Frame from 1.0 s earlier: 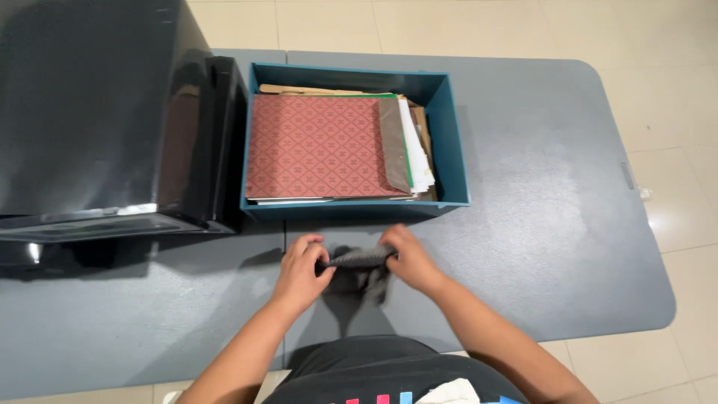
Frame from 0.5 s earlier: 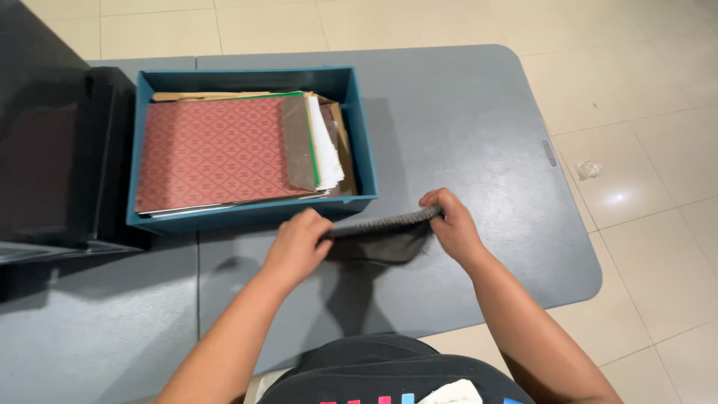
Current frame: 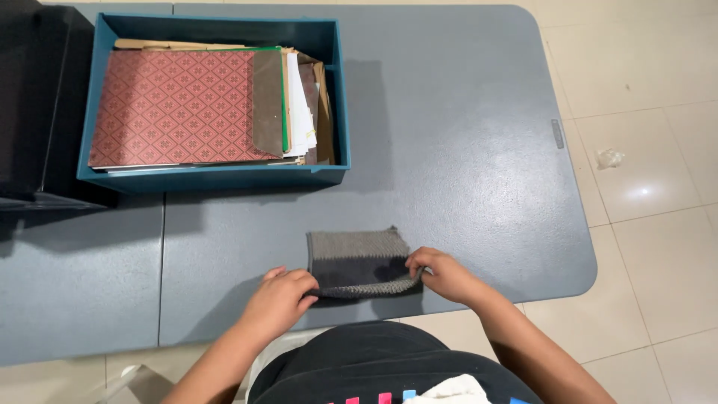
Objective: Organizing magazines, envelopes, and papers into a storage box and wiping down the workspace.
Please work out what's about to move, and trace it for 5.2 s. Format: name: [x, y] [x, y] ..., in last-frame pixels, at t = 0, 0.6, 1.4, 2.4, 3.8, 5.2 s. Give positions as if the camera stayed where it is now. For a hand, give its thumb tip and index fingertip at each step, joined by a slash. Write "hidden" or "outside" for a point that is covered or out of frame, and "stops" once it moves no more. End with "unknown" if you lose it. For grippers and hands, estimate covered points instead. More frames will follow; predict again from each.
gray and black striped cloth: [359, 265] [352, 264] [299, 266] [370, 255] [384, 214] [416, 277]
left hand: [312, 298]/[313, 287] [348, 275]/[344, 241] [291, 275]/[291, 241] [360, 256]/[346, 218] [380, 222]/[353, 187] [404, 293]/[415, 263]
right hand: [423, 272]/[417, 273] [354, 287]/[349, 248] [320, 300]/[301, 264] [349, 278]/[352, 238] [378, 238]/[367, 193] [429, 297]/[428, 257]

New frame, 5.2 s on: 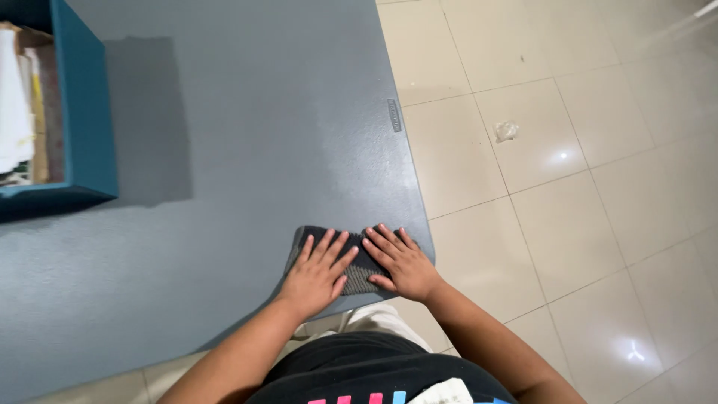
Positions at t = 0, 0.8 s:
gray and black striped cloth: [356, 258] [333, 218]
left hand: [345, 276]/[353, 244] [337, 244]/[317, 211]
right hand: [369, 277]/[366, 237] [341, 227]/[352, 185]

